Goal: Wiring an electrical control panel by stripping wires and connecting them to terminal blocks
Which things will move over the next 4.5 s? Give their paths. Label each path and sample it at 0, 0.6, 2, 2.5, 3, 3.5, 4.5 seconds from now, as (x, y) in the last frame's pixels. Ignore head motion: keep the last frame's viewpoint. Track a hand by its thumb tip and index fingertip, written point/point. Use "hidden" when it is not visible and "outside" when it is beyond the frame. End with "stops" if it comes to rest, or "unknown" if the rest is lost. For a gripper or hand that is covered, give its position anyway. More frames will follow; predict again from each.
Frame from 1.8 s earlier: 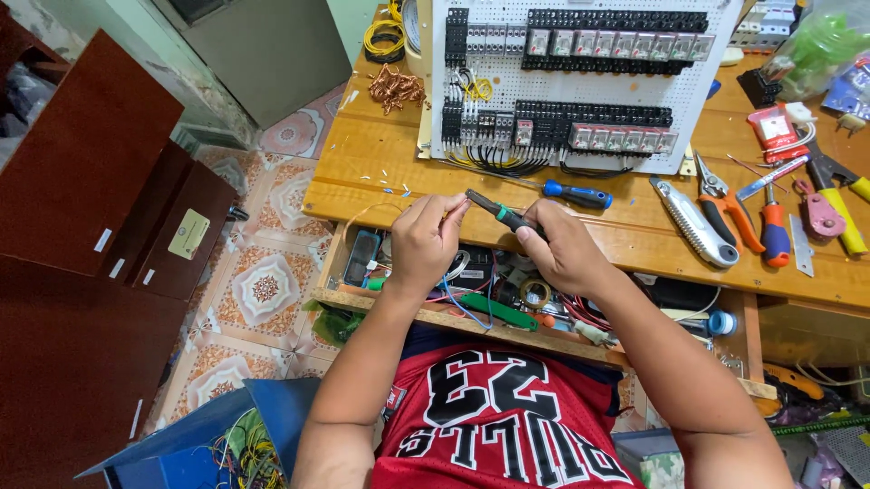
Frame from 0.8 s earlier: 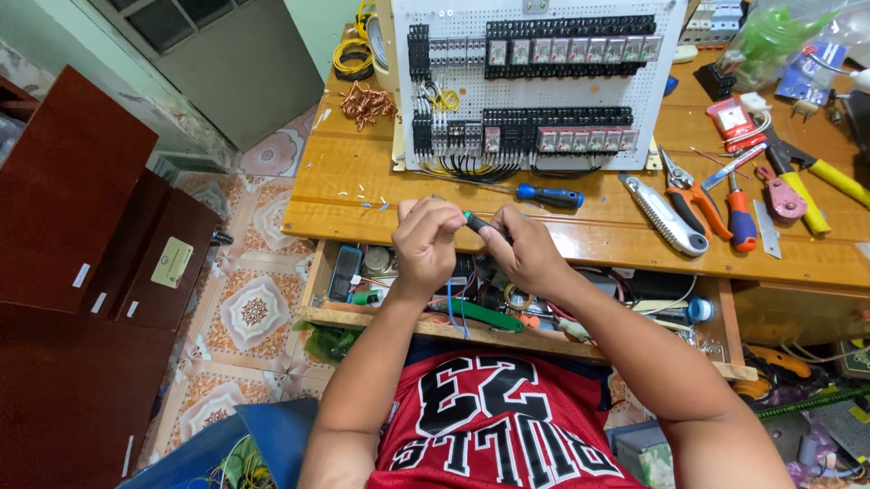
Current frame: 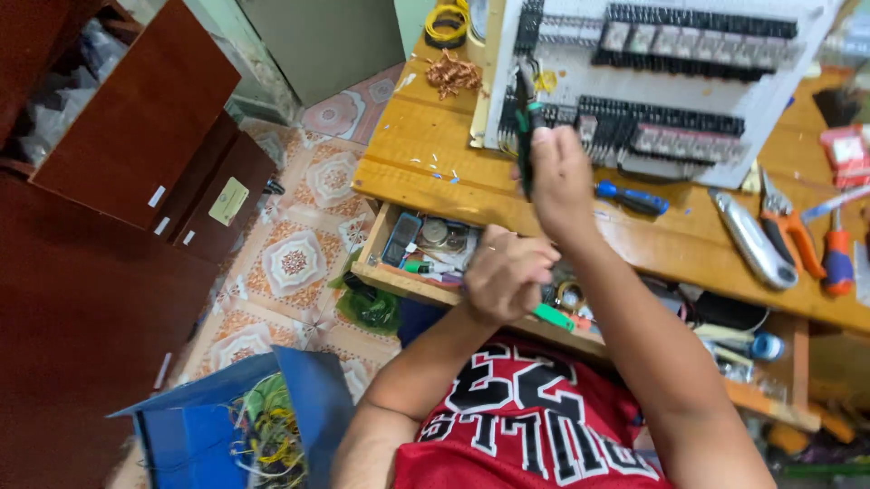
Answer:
green and black cutting pliers: (527, 120) (654, 182) (647, 166) (814, 216) stops
partly stripped blue wire: (461, 246) (405, 222) (403, 204) (519, 193) (577, 215) (544, 212) (604, 213)
left hand: (546, 278)/(553, 275) (362, 191)/(368, 192) (353, 201)/(316, 165) (486, 180)/(463, 140) (556, 196)/(531, 147) (534, 203)/(519, 166) (495, 175)/(504, 165)
right hand: (541, 131)/(531, 153) (661, 200)/(678, 204) (647, 194)/(663, 187) (805, 232)/(835, 243) (710, 218)/(729, 196) (552, 214)/(553, 214) (749, 237)/(750, 252)

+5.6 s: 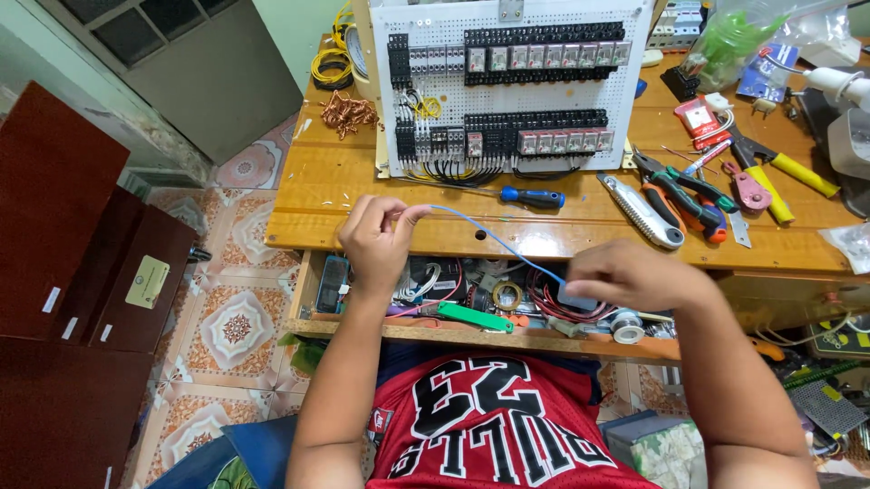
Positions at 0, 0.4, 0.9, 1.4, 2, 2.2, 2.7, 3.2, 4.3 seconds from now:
partly stripped blue wire: (483, 230) (473, 234) (478, 234) (527, 233) (534, 243) (517, 247) (519, 221) (513, 215) (471, 217)
silver utility knife: (643, 213) (643, 213) (643, 213) (643, 213) (634, 192) (618, 182) (570, 203) (567, 204) hidden
left hand: (428, 202)/(406, 211) (465, 234)/(455, 234) (467, 226)/(464, 226) (439, 211)/(439, 213) (450, 218)/(449, 217) (449, 215)/(447, 214) (456, 194)/(455, 196) (474, 215)/(474, 214) (461, 214)/(462, 216)
right hand: (565, 287)/(570, 298) (485, 243)/(471, 227) (491, 236)/(502, 249) (657, 260)/(657, 267) (615, 212)/(630, 187) (612, 194)/(627, 180) (550, 235)/(566, 227) (580, 224)/(580, 215) (482, 221)/(480, 214)

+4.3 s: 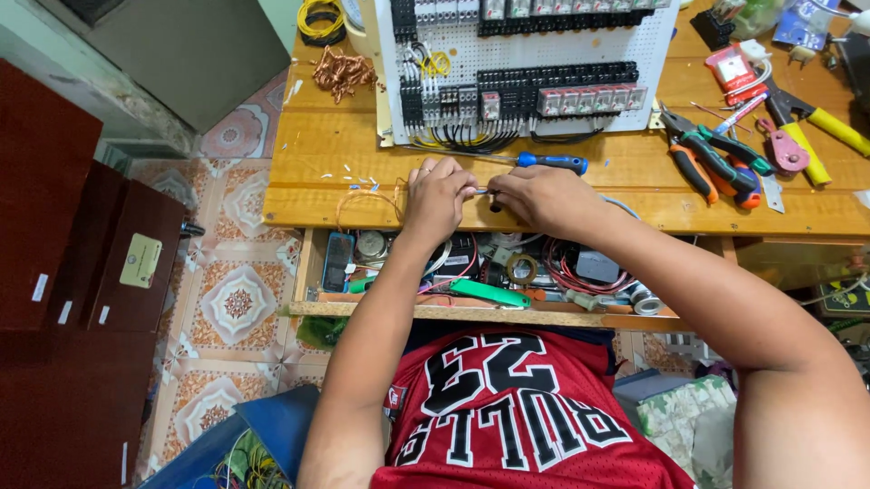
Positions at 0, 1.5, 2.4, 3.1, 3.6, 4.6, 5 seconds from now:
silver utility knife: hidden (578, 192) (579, 189) (584, 188) (585, 188) (600, 192) (599, 199)
right hand: (498, 198)/(495, 190) (488, 199)/(494, 202) (489, 200)/(495, 198) (490, 198)/(497, 197) (491, 198)/(500, 200) (498, 201)/(505, 201) (496, 200)/(505, 206)

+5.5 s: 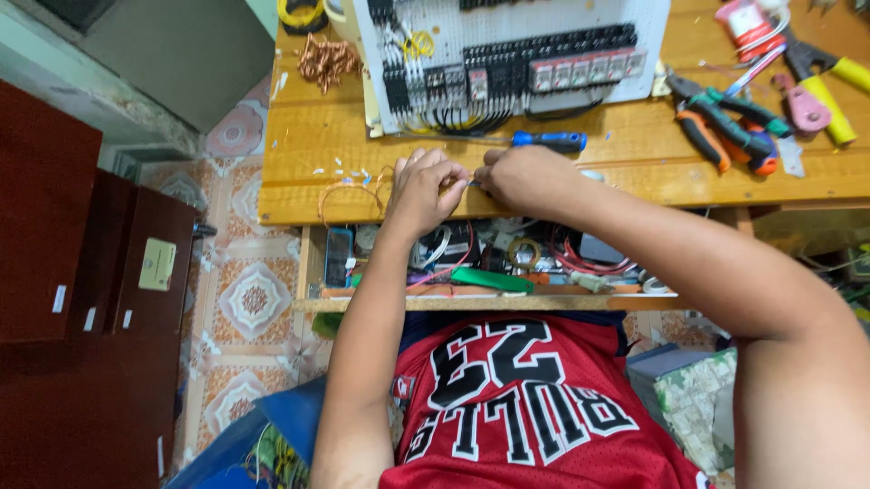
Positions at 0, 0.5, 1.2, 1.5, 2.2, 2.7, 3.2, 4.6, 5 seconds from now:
silver utility knife: (589, 177) (586, 180) (589, 173) (588, 174) (587, 178) (588, 176) (585, 178) (603, 184) (606, 192)
right hand: (488, 187)/(496, 189) (493, 186)/(498, 189) (490, 184)/(495, 184) (490, 185)/(494, 185) (490, 187)/(493, 185) (490, 186)/(495, 186) (487, 182)/(493, 185) (501, 186)/(506, 188) (505, 191)/(507, 191)

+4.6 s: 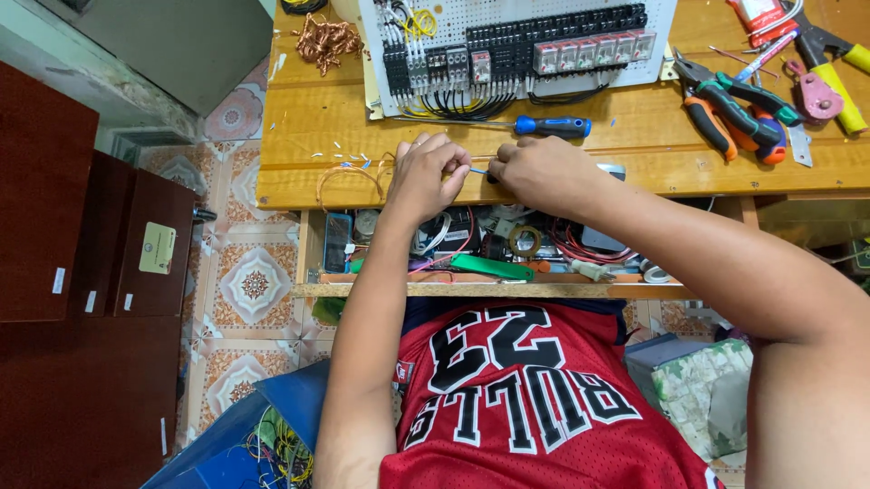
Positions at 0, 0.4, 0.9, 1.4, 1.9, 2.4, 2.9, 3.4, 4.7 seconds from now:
partly stripped blue wire: (478, 170) (483, 176) (541, 136) (544, 121) (501, 207) (514, 228) (493, 187) (506, 188) (564, 181)
silver utility knife: (609, 171) (611, 180) (638, 115) (636, 127) (668, 163) stops
left hand: (466, 173)/(464, 170) (473, 176)/(470, 172) (452, 137)/(445, 135) (466, 144)/(467, 143) (479, 154)/(469, 134) (511, 177)/(499, 180) (489, 149)/(473, 163) (504, 149)/(486, 157) (532, 204)/(531, 215)
right hand: (504, 173)/(509, 174) (508, 177)/(509, 178) (631, 118)/(632, 105) (604, 113)/(597, 102) (484, 174)/(484, 140) (509, 188)/(516, 167) (525, 170)/(529, 158) (533, 146)/(529, 135) (538, 116)/(538, 136)

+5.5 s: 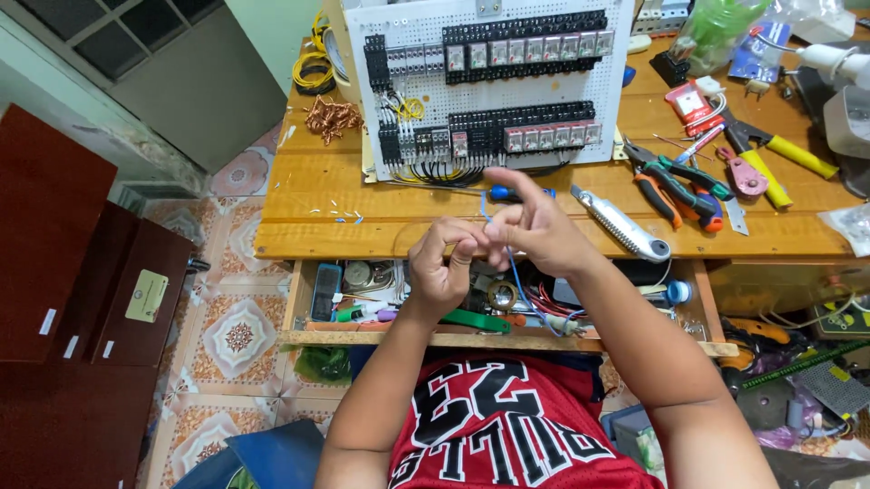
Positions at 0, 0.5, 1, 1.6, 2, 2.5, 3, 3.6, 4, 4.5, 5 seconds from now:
partly stripped blue wire: (514, 265) (463, 225) (459, 229) (455, 222) (485, 217) (559, 207) (555, 219) (537, 217) (551, 219) (534, 204) (539, 231)
silver utility knife: (624, 227) (624, 227) (624, 227) (624, 227) (624, 227) (624, 227) (624, 227) (611, 220) (667, 241) (682, 236) (822, 211)
left hand: (472, 240)/(476, 246) (409, 219)/(413, 232) (463, 231)/(459, 218) (448, 223)/(446, 221) (435, 216)/(433, 216) (444, 210)/(441, 215) (451, 219)/(448, 217) (441, 216)/(442, 212) (444, 220)/(443, 217) (437, 212)/(436, 214) (437, 210)/(435, 211)
right hand: (486, 237)/(487, 176) (488, 224)/(482, 221) (466, 230)/(459, 225) (476, 223)/(472, 221) (537, 220)/(539, 219) (706, 201)/(708, 198) (647, 179)/(656, 167) (613, 241)/(613, 207) (688, 261)/(656, 225) (700, 257)/(675, 218) (759, 222)/(766, 195)

